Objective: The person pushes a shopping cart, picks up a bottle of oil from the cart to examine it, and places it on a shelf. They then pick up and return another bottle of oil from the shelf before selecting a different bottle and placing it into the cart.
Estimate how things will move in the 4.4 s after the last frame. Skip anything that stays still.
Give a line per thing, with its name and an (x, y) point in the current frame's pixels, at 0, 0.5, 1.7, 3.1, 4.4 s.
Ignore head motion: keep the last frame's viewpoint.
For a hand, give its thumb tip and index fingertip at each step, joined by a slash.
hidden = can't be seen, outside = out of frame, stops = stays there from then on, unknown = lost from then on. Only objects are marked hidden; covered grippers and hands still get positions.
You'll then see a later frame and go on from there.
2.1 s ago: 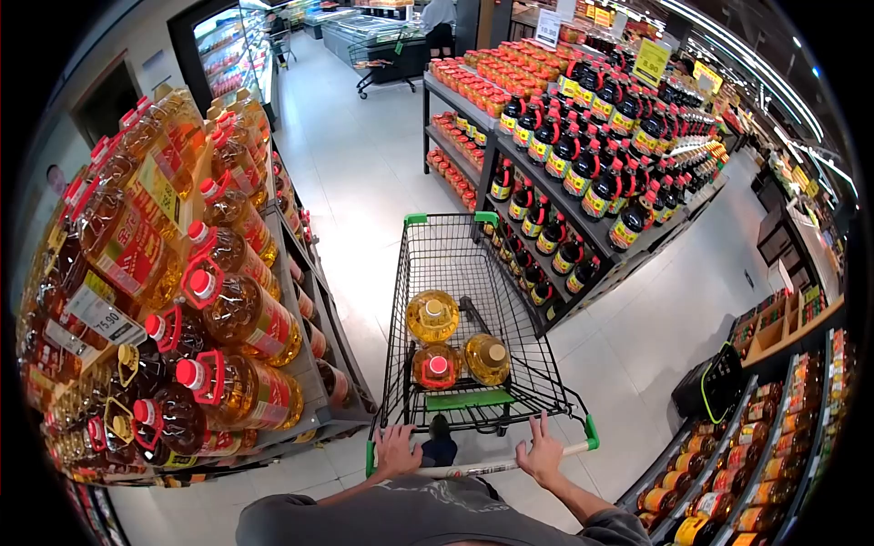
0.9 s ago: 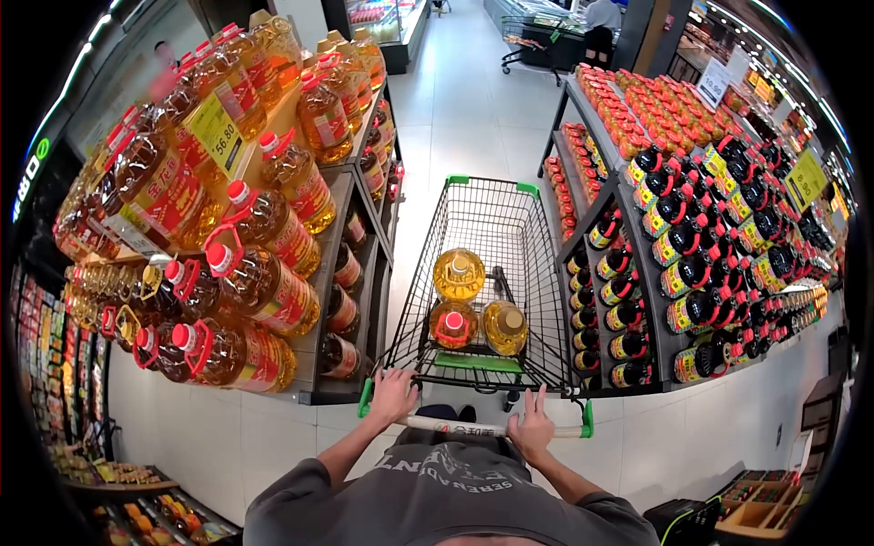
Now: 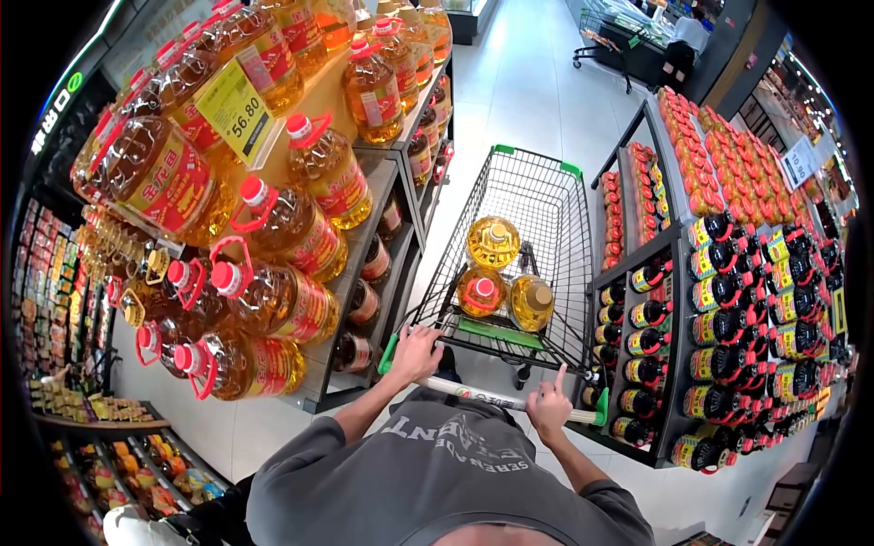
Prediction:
wire shopping cart with green trim: (512, 270) (510, 228) (514, 153) (515, 173) (515, 173)
oil bottle with red cap and red label: (481, 292) (481, 292) (481, 292) (484, 175) (512, 69)
left hand: (441, 347)/(440, 335) (447, 286)/(444, 273) (455, 177)/(453, 172) (462, 168)/(472, 171) (485, 109)/(503, 111)
right hand: (536, 393)/(540, 387) (541, 325)/(544, 327) (535, 207)/(540, 211) (472, 150)/(481, 157) (538, 14)/(539, 25)

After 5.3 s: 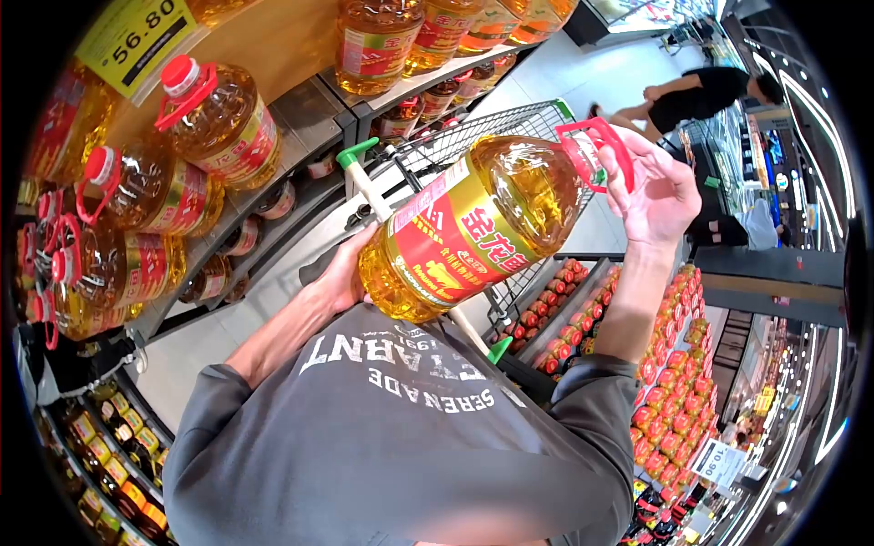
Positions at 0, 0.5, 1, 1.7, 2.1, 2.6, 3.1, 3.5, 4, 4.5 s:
oil bottle with red cap and red label: (471, 225) (443, 220) (434, 202) (441, 193) (444, 193) (448, 191) (441, 191) (430, 183) stops
left hand: (374, 218)/(402, 231) (356, 223)/(389, 243) (351, 202)/(381, 229) (357, 190)/(382, 225) (361, 186)/(383, 220) (370, 189)/(386, 218) (358, 183)/(369, 206) (346, 175)/(363, 197) stops
right hand: (669, 157)/(606, 124) (592, 115)/(545, 107) (554, 86)/(522, 93) (560, 93)/(536, 101) (564, 98)/(537, 105) (562, 103)/(538, 106) (532, 100)/(526, 105) (520, 87)/(512, 94) stops

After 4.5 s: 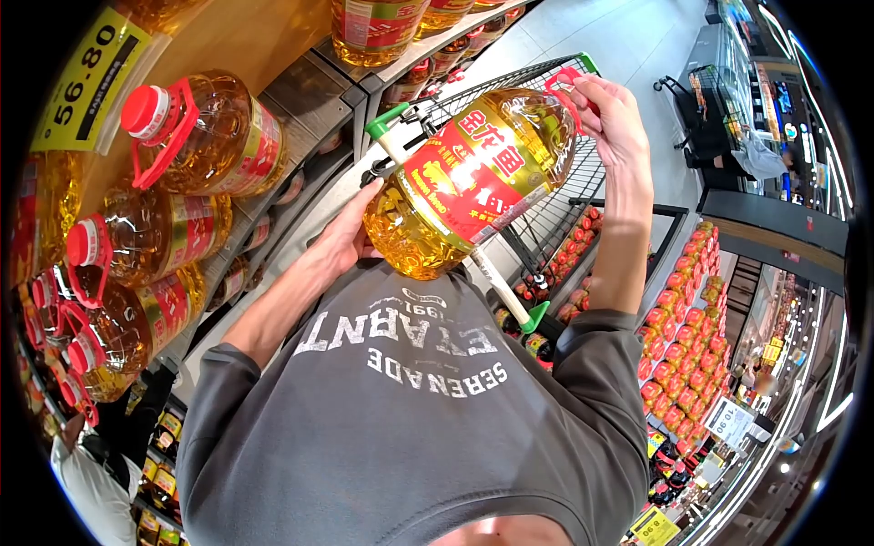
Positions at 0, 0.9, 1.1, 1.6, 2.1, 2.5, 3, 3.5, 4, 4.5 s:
wire shopping cart with green trim: (503, 171) (503, 171) (503, 171) (503, 171) (503, 171) (503, 171) (503, 171) (528, 159) (542, 148) (568, 123)
oil bottle with red cap and red label: (472, 179) (433, 115) (392, 70) (349, 43) (319, 37) (309, 44) (268, 60) stops
left hand: (377, 177)/(397, 194) (315, 167)/(359, 159) (287, 143)/(335, 116) (273, 100)/(301, 63) (286, 96)/(313, 63) (288, 93)/(312, 62) (377, 91)/(411, 91) (449, 140)/(452, 125) (469, 148)/(466, 133) (515, 146)/(506, 112)
right hand: (577, 81)/(563, 83) outside unknown

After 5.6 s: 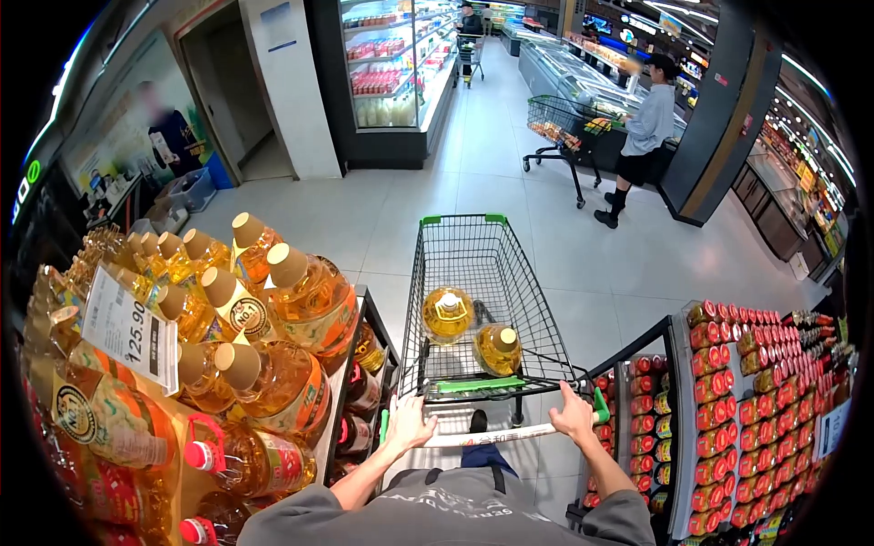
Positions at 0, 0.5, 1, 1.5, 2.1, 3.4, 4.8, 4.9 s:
wire shopping cart with green trim: (472, 325) (473, 285) (467, 254) (445, 222) (425, 196) (351, 182) (258, 194) (253, 194)
left hand: (435, 419)/(421, 396) (452, 373)/(435, 355) (457, 329)/(439, 312) (442, 284)/(426, 273) (429, 246)/(415, 240) (381, 206)/(368, 210) (275, 211)/(264, 217) (268, 210)/(259, 216)
right hand: (554, 410)/(565, 383) (560, 351)/(566, 324) (553, 302)/(555, 278) (533, 260)/(532, 239) (509, 220)/(506, 204) (424, 166)/(413, 158) (307, 168)/(300, 164) (301, 168)/(295, 165)

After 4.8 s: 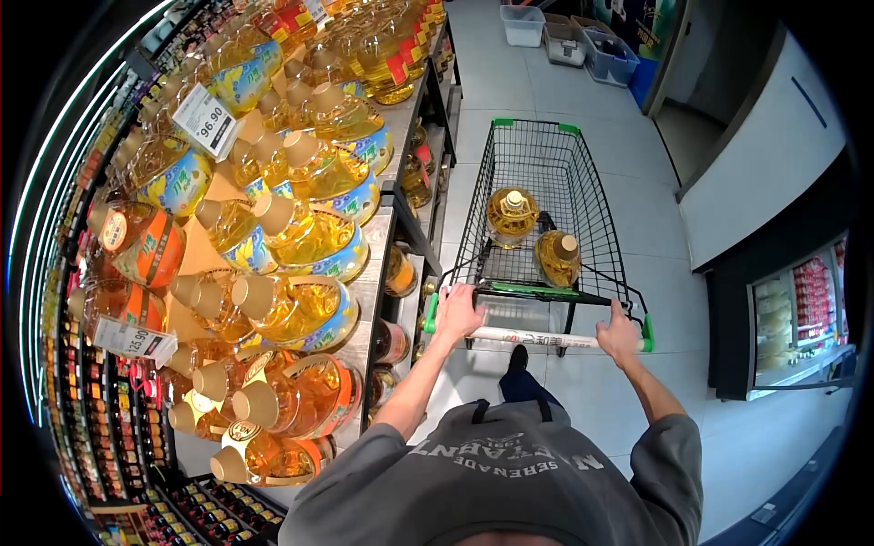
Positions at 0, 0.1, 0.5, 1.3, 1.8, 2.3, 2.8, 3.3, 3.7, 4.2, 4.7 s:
wire shopping cart with green trim: (538, 232) (537, 221) (540, 185) (514, 131) (494, 109) (486, 96) (496, 84) (495, 87) (498, 123) stops
oil bottle with gold cap and blue floral label: (557, 257) (557, 257) (557, 257) (557, 257) (557, 257) (557, 257) (557, 257) (557, 257) (557, 257) (518, 143) (514, 143)
left hand: (482, 307)/(472, 287) (483, 292)/(473, 274) (481, 246)/(470, 230) (473, 184)/(462, 174) (458, 150)/(449, 142) (452, 127)/(444, 121) (451, 119)/(447, 112) (453, 117)/(453, 107) (492, 119)/(494, 124) (498, 138)/(500, 144) (498, 139)/(500, 146)
right hand: (602, 323)/(616, 298) (602, 309)/(615, 286) (596, 255)/(608, 235) (577, 189)/(585, 173) (555, 154)/(562, 141) (543, 133)/(551, 122) (541, 123)/(550, 113) (532, 102)/(536, 103) (524, 140)/(532, 138) (520, 143)/(524, 145) (519, 140)/(520, 140)

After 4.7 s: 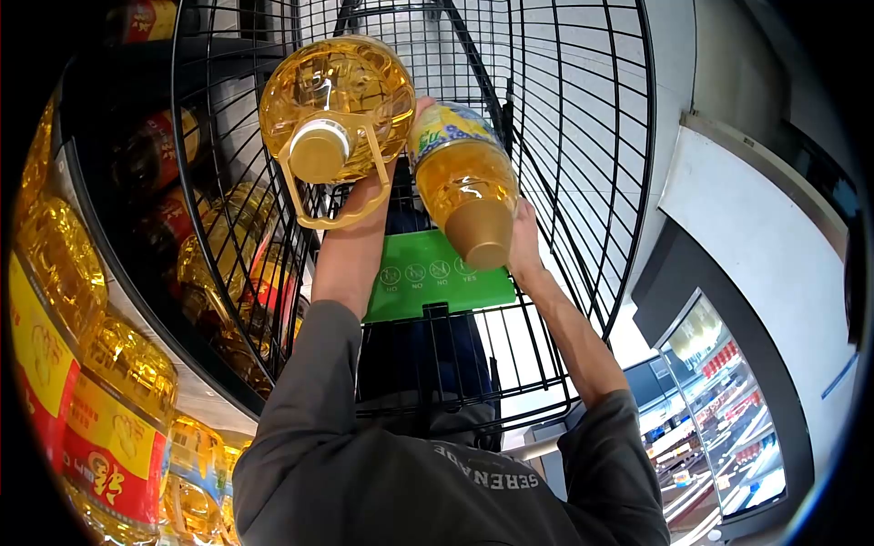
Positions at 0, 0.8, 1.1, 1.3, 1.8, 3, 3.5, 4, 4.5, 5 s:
oil bottle with gold cap and blue floral label: (463, 175) (455, 184) (460, 188) (460, 210) (456, 409) (471, 524) (452, 511) outside outside outside
left hand: (411, 117)/(417, 114) (411, 127)/(417, 123) (415, 125)/(422, 118) (412, 134)/(424, 126) (428, 325)/(445, 279) (394, 538)/(422, 504) (377, 531)/(412, 487) outside outside outside/(277, 540)
right hand: (482, 226)/(483, 211) (488, 236)/(487, 229) (488, 240)/(485, 227) (501, 261)/(500, 242) (531, 496)/(538, 484) outside outside outside outside unknown

